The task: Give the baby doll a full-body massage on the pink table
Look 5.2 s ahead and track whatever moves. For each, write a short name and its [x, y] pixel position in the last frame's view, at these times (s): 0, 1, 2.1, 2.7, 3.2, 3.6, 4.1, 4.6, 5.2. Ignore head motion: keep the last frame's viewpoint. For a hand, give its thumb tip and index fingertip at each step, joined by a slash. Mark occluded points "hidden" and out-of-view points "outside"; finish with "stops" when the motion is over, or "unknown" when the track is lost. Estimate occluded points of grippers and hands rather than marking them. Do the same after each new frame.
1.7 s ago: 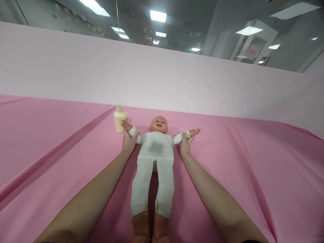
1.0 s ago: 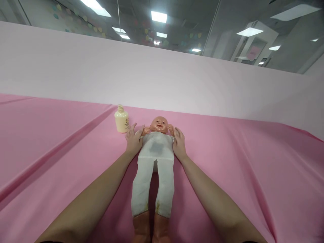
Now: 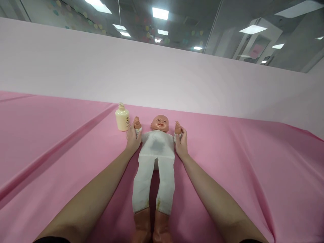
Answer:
left hand: [142, 130]/[137, 122] [150, 137]/[149, 128] [139, 129]/[140, 123] [145, 134]/[149, 129] [140, 131]/[140, 123] unknown
right hand: [178, 134]/[181, 127] [173, 139]/[165, 132] [177, 134]/[181, 127] [171, 140]/[167, 134] [175, 138]/[175, 130] [186, 134]/[188, 131] [173, 141]/[172, 135] [173, 140]/[173, 134] [183, 135]/[184, 132]

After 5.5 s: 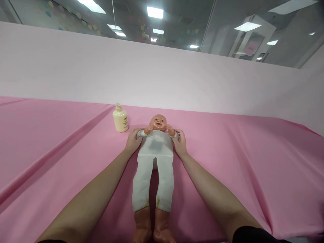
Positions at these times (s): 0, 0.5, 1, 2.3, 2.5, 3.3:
left hand: [141, 137]/[144, 130] [141, 138]/[147, 132] [141, 138]/[147, 132] [140, 133]/[137, 130] [139, 133]/[138, 130] [140, 134]/[140, 129]
right hand: [174, 137]/[175, 131] [171, 140]/[168, 133] [171, 140]/[167, 133] [177, 133]/[178, 130] [175, 134]/[177, 128] [173, 135]/[176, 131]

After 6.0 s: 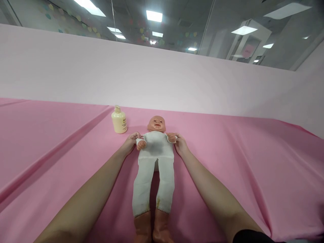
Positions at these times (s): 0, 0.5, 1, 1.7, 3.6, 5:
left hand: [141, 142]/[139, 139] [141, 137]/[138, 134] [141, 135]/[138, 133] [142, 140]/[139, 133] [142, 141]/[143, 137] [142, 136]/[138, 133]

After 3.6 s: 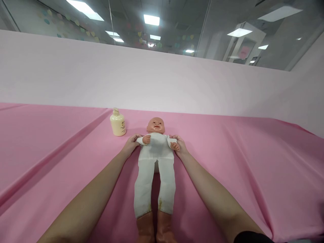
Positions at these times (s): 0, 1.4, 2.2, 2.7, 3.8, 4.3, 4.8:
left hand: [142, 143]/[143, 138] [141, 138]/[137, 135] [141, 143]/[141, 136] [140, 143]/[140, 141] [141, 137]/[141, 137] [141, 137]/[141, 137] [141, 142]/[143, 136]

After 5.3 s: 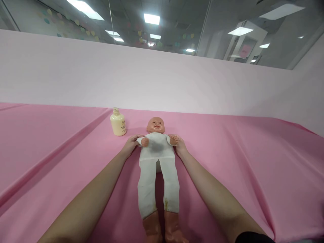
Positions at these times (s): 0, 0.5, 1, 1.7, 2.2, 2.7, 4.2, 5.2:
left hand: [142, 143]/[144, 138] [142, 139]/[142, 135] [143, 137]/[143, 137] [144, 144]/[147, 137] [144, 143]/[147, 138] [141, 137]/[141, 132] [140, 144]/[140, 140] [143, 137]/[143, 137]

